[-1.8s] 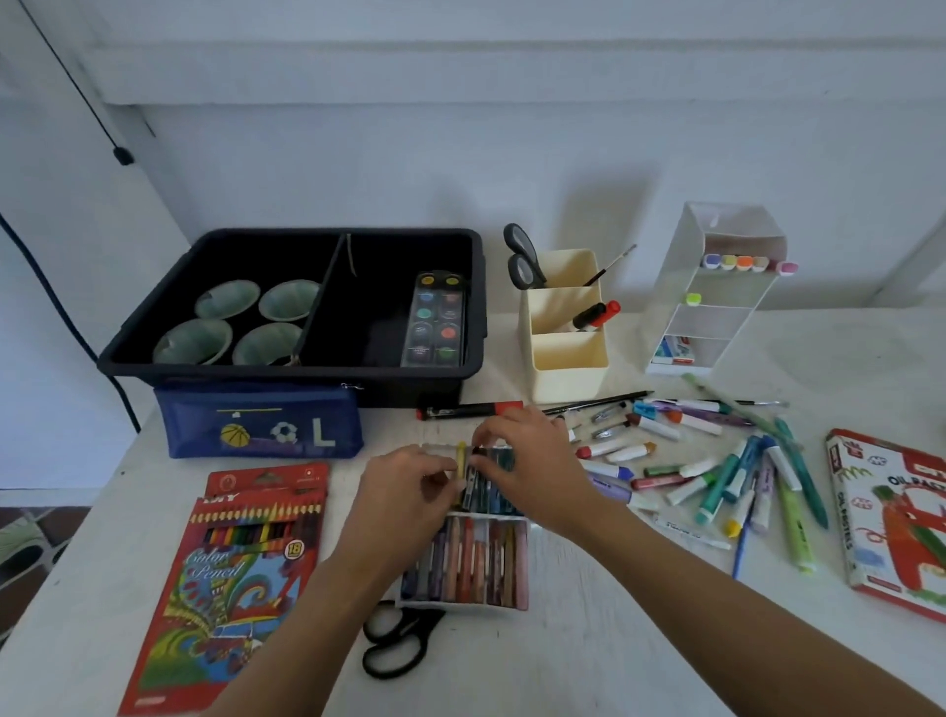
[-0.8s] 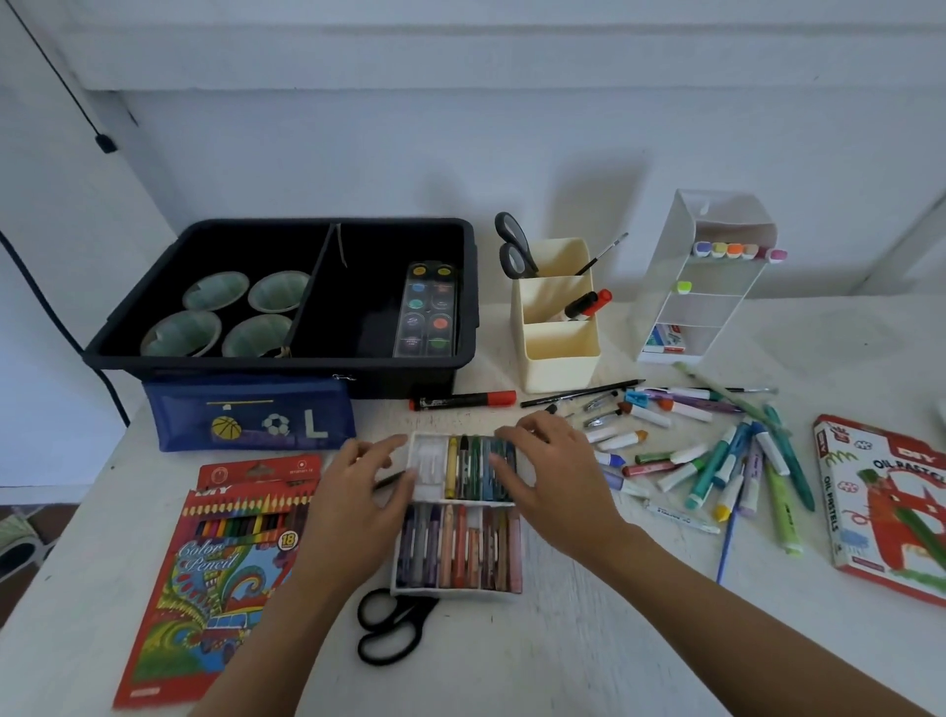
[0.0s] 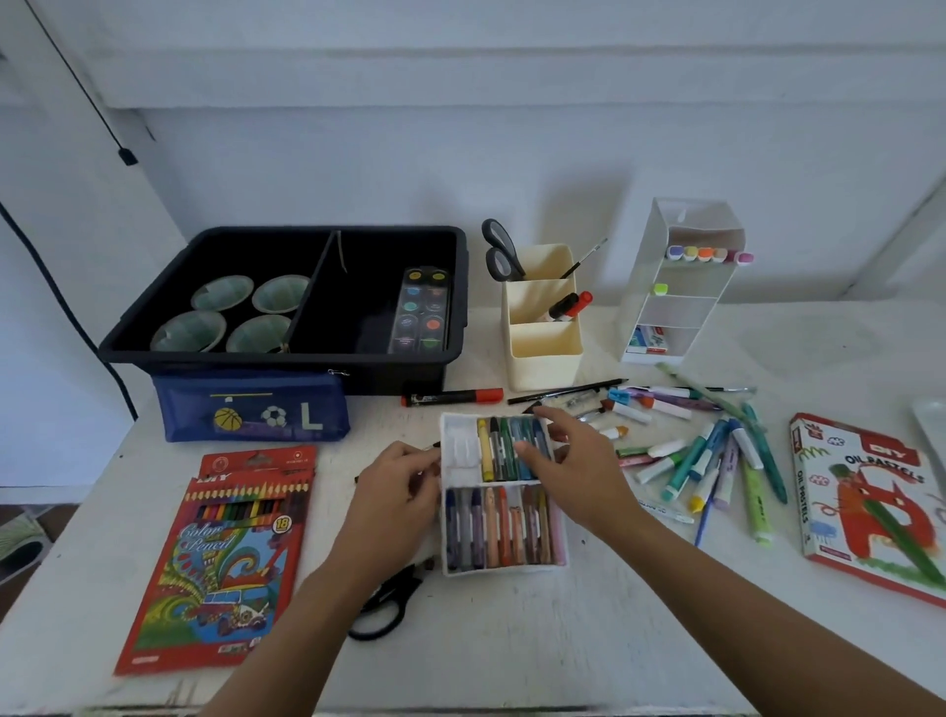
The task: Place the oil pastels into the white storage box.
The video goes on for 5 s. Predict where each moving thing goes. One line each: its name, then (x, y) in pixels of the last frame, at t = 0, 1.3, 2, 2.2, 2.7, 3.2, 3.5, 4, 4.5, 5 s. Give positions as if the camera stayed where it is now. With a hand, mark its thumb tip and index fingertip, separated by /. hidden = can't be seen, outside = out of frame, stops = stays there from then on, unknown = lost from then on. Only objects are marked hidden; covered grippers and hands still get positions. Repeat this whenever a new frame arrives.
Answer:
white oil pastel tray: (501, 492) (548, 547) (526, 559) stops
lavender marker: hidden (437, 481) (437, 481) (437, 481) (417, 487) (506, 405) (558, 374) (702, 348) (763, 306) (707, 293)
pink marker: hidden (426, 454) (426, 454) (426, 454) (426, 454) (429, 460) (441, 423) (610, 348) (677, 290) (666, 297)
yellow oil pastel: (485, 449) (524, 509) (500, 535) stops
left hand: (431, 465)/(454, 448) (456, 479)/(451, 458) (406, 514)/(404, 492) (401, 527)/(396, 503) (389, 465)/(394, 455) (405, 464)/(403, 457) (427, 427)/(427, 417) (635, 348)/(642, 326) (699, 317)/(710, 290) (681, 301)/(688, 278)
right hand: (518, 437)/(534, 401) (551, 491)/(561, 454) (480, 479)/(470, 459) (446, 487)/(436, 474) (441, 470)/(430, 458) (502, 431)/(504, 402) (543, 400)/(562, 341) (718, 340)/(743, 322) (755, 319)/(767, 302) (702, 299)/(701, 275)

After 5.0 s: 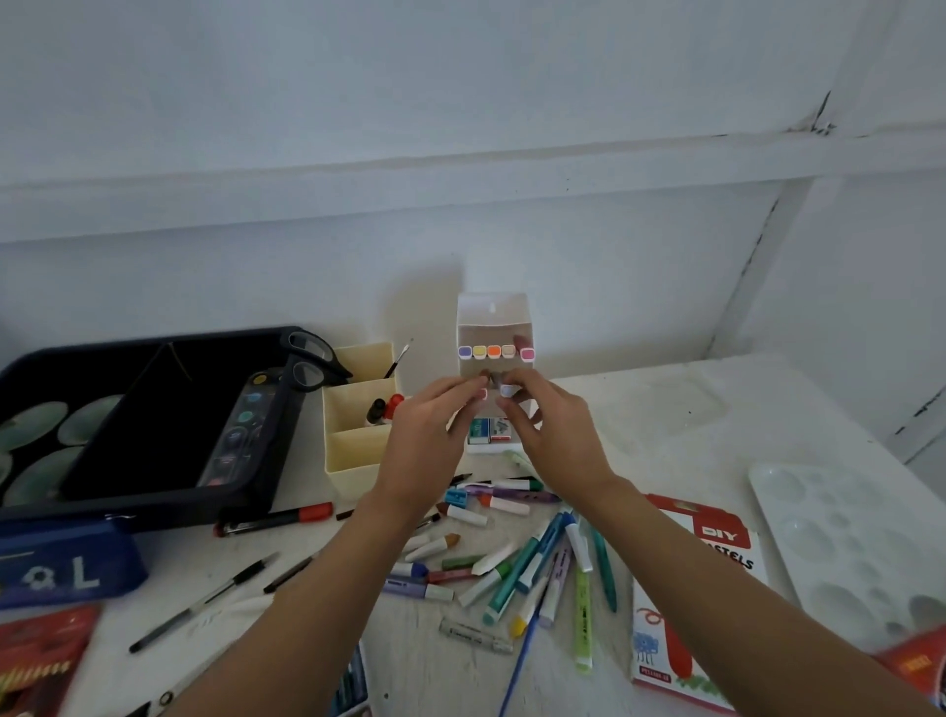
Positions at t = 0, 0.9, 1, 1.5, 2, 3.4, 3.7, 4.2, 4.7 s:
small black scissors: (155, 705) (155, 705) (155, 705) (155, 705) (155, 705) (201, 609) (254, 582) (361, 395) (371, 365)
left hand: (477, 401)/(482, 376) (480, 383)/(470, 354) (478, 381)/(469, 355) (479, 383)/(469, 351) (321, 504)/(335, 524) (188, 619)/(197, 629) (228, 577)/(236, 603) (316, 462)/(332, 449) (336, 459)/(346, 466)
right hand: (500, 397)/(498, 371) (493, 385)/(488, 373) (493, 383)/(486, 373) (492, 389)/(487, 366) (404, 503)/(399, 503) (228, 577)/(226, 566) (261, 550)/(280, 543) (356, 362)/(354, 358) (371, 347)/(366, 356)

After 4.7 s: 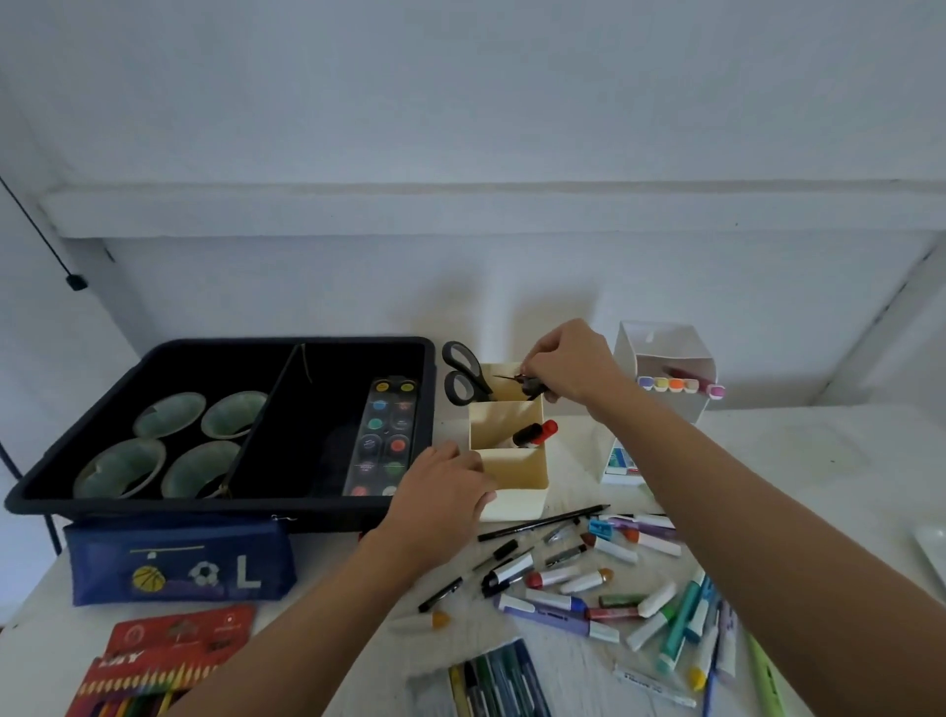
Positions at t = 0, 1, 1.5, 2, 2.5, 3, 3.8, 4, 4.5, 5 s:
small black scissors: (529, 386) (510, 386) stops
green oil pastel: (621, 600) (621, 600) (621, 600) (621, 600) (621, 600) (621, 600) (621, 600) (621, 600) (598, 613) (579, 574)
left hand: (494, 480)/(494, 487) (492, 476)/(495, 479) (477, 573)/(488, 556) (440, 620)/(439, 575) (415, 622)/(423, 587) (476, 598)/(490, 565) (538, 582)/(557, 566) (580, 602)/(598, 594) (631, 622)/(618, 600) (574, 578)/(591, 552)
right hand: (534, 368)/(528, 376) (537, 406)/(531, 400) (553, 531)/(544, 516) (519, 582)/(506, 543) (561, 541)/(551, 527) (591, 594)/(583, 577) (650, 637)/(650, 590) (655, 631)/(667, 606) (633, 643)/(623, 620) (642, 617)/(628, 608)

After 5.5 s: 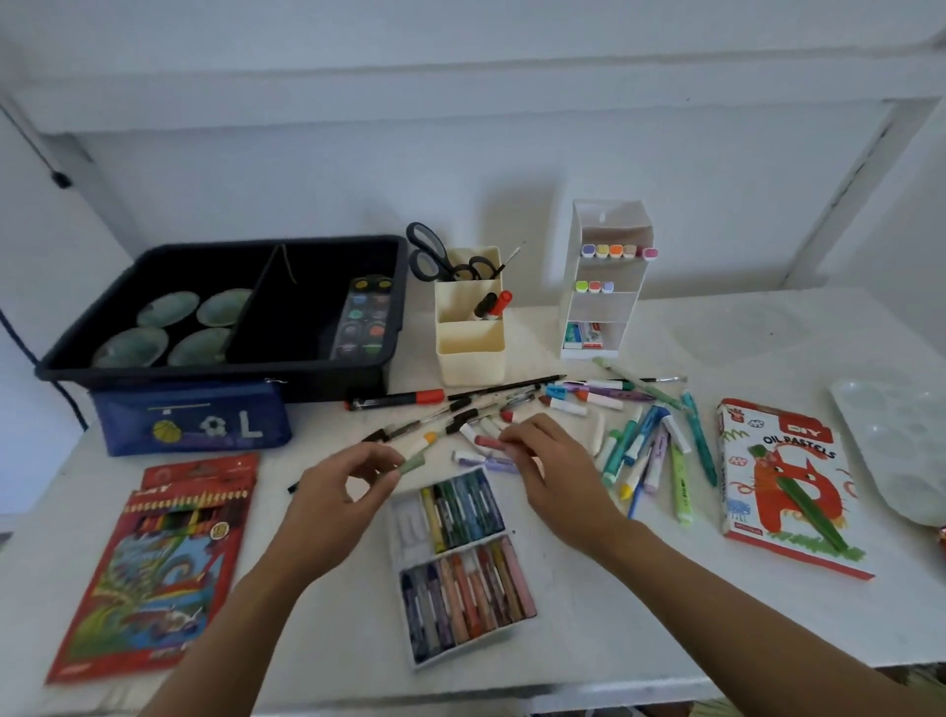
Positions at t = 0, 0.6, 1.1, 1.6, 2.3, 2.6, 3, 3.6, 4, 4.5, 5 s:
green oil pastel: (409, 464) (390, 524) (392, 534) (396, 539) (402, 534) (397, 538) (398, 538) (400, 522) (399, 519) hidden hidden
red oil pastel: (492, 444) (428, 530) (419, 532) (419, 529) (417, 523) (418, 524) (419, 523) (420, 508) (421, 509) (421, 514) (422, 519)
left hand: (394, 475)/(405, 466) (389, 521)/(388, 514) (396, 509)/(392, 504) (402, 522)/(397, 511) (398, 527)/(401, 488) (393, 526)/(400, 487) (398, 529)/(399, 502) (398, 511)/(406, 487) (405, 504)/(409, 487) (441, 476)/(447, 470) (492, 445)/(495, 402)
right hand: (511, 445)/(499, 440) (429, 507)/(408, 523) (404, 517)/(407, 490) (407, 531)/(403, 503) (409, 536)/(406, 507) (406, 537)/(405, 509) (406, 535)/(407, 509) (413, 520)/(413, 505) (411, 522)/(414, 507) (471, 490)/(456, 482) (557, 495)/(556, 464)

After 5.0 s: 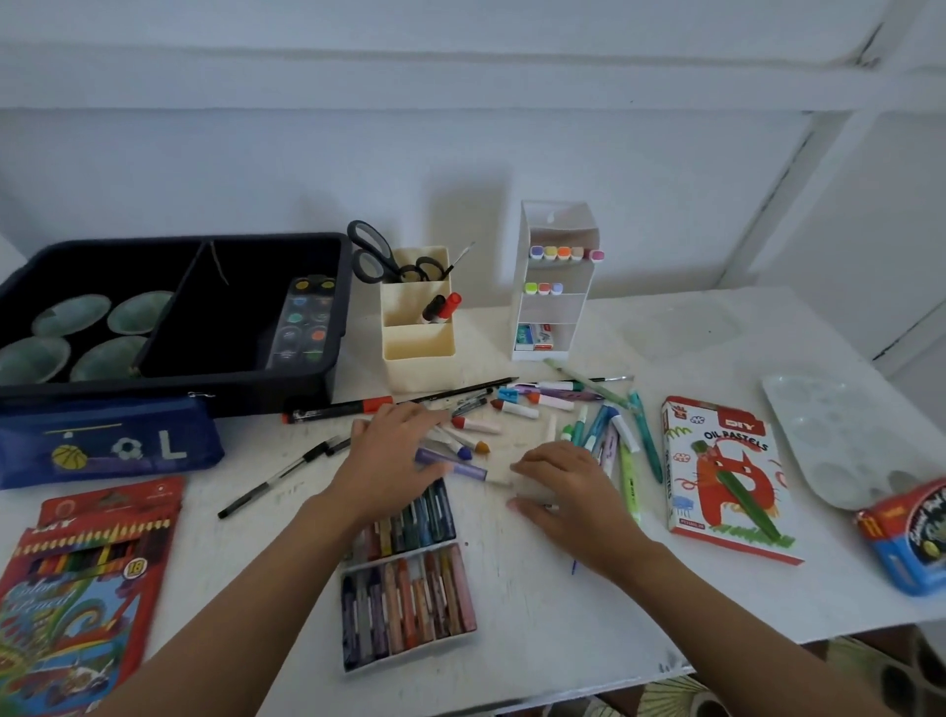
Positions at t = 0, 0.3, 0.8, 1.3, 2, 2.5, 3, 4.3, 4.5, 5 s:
white oil pastel tray: (405, 565) (405, 565) (405, 565) (405, 565) (405, 565) (405, 565) (405, 565) (407, 566) (413, 567) (436, 545)
green oil pastel: hidden hidden hidden (348, 530) (348, 530) (348, 530) (348, 530) (348, 530) (366, 515) (399, 496)
red oil pastel: (372, 534) (373, 537) (373, 537) (373, 537) (373, 537) (373, 537) (373, 537) (373, 537) (388, 521) (421, 499)
white oil pastel: (536, 503) (538, 494) (540, 479) (431, 480) (351, 530) (356, 533) (357, 530) (366, 518) (378, 510) (411, 491)
yellow oil pastel: (386, 537) (386, 537) (386, 537) (386, 537) (386, 537) (386, 537) (386, 537) (386, 537) (402, 519) (435, 500)
left hand: (447, 453)/(449, 407) (467, 455)/(467, 412) (488, 455)/(493, 452) (373, 458)/(384, 451) (345, 530)/(336, 497) (355, 535)/(337, 494) (360, 529)/(343, 485) (377, 519)/(361, 506) (385, 515)/(372, 501) (416, 472)/(414, 453)
right hand: (513, 501)/(512, 469) (525, 463)/(537, 446) (540, 490)/(542, 472) (449, 477)/(439, 466) (379, 525)/(351, 511) (406, 532)/(355, 517) (393, 540)/(355, 518) (391, 524)/(405, 461) (401, 525)/(411, 467) (435, 508)/(445, 455)

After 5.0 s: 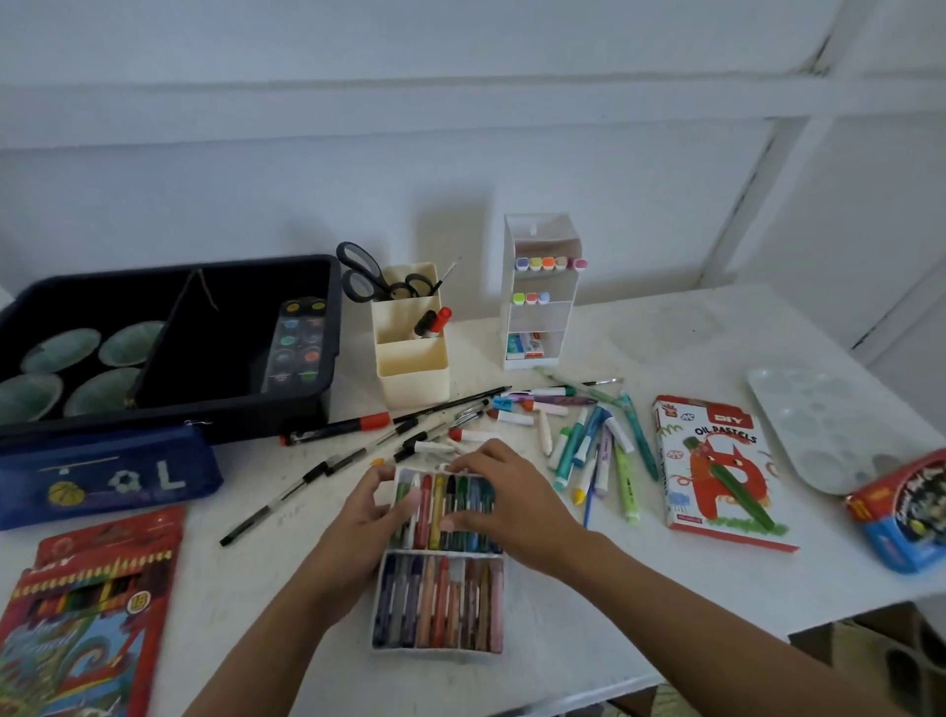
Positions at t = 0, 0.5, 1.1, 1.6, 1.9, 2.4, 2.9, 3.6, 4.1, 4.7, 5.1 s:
white oil pastel tray: (442, 556) (501, 515) (553, 474) (522, 452) (441, 452) (351, 499) (368, 497) (352, 477) (390, 476) (397, 496) (404, 488)
green oil pastel: (402, 510) (453, 479) (507, 446) (465, 430) (378, 441) (283, 499) (301, 491) (290, 485) (334, 487) (347, 514) (355, 508)
red oil pastel: (424, 512) (480, 473) (530, 434) (491, 417) (401, 425) (305, 479) (322, 471) (306, 462) (349, 469) (356, 493) (362, 490)
white oil pastel: (414, 504) (468, 468) (515, 435) (474, 420) (386, 429) (292, 485) (311, 478) (297, 471) (344, 479) (354, 504) (361, 499)
yellow oil pastel: (438, 512) (494, 472) (544, 432) (505, 412) (415, 416) (318, 469) (336, 463) (318, 452) (358, 458) (359, 483) (364, 481)
oil pastels cardboard box: (720, 470) (720, 470) (720, 470) (670, 453) (602, 482) (552, 532) (557, 538) (551, 538) (541, 555) (536, 545) (545, 532)
left hand: (418, 485)/(414, 466) (475, 454)/(474, 434) (521, 422)/(528, 407) (475, 405)/(486, 396) (388, 414)/(405, 402) (288, 467)/(311, 451) (305, 461)/(325, 446) (286, 456)/(305, 436) (332, 467)/(343, 444) (344, 497)/(338, 480) (353, 496)/(345, 480)
right hand: (438, 520)/(445, 467) (517, 469)/(515, 434) (653, 438)/(702, 401) (617, 447)/(651, 377) (552, 515)/(542, 417) (494, 549)/(459, 490) (495, 521)/(476, 472) (490, 498)/(482, 501) (490, 484)/(489, 495) (488, 473)/(476, 486) (476, 543)/(461, 467)

